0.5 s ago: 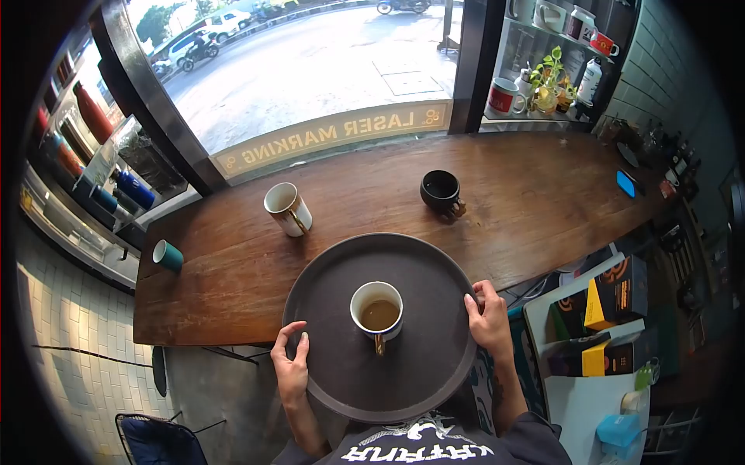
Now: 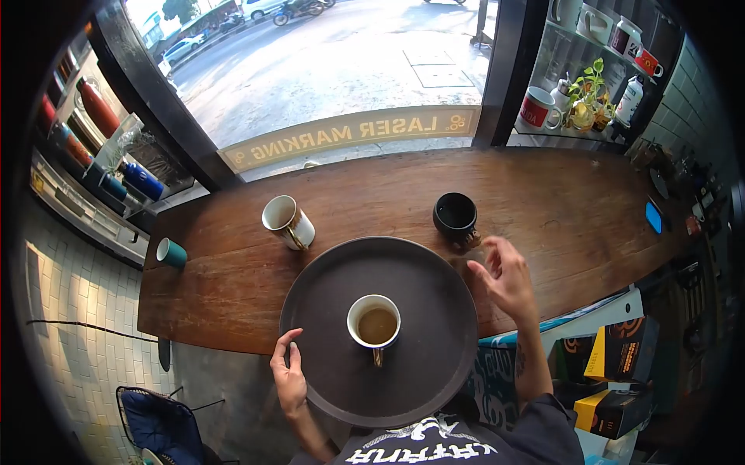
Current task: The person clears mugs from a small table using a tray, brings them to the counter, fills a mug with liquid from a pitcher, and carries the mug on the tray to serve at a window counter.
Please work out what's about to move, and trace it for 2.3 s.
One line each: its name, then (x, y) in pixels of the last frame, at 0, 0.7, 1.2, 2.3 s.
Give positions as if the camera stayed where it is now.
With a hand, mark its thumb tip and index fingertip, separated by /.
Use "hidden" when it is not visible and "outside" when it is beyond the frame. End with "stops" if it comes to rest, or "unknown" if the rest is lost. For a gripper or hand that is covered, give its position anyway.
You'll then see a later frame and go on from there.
round dark serving tray: (378, 330) (392, 327) stops
black mug with brown handle: (455, 217) (496, 225) (523, 234) (523, 234)
white gold-handled mug of coffee: (374, 323) (374, 323) (374, 323) (461, 202)
left hand: (293, 343)/(300, 332) (306, 345)/(314, 334) (313, 345)/(321, 332) (323, 340)/(321, 330)
right hand: (471, 265)/(487, 242) (486, 245)/(503, 207) (498, 252)/(529, 202) (444, 226)/(460, 192)

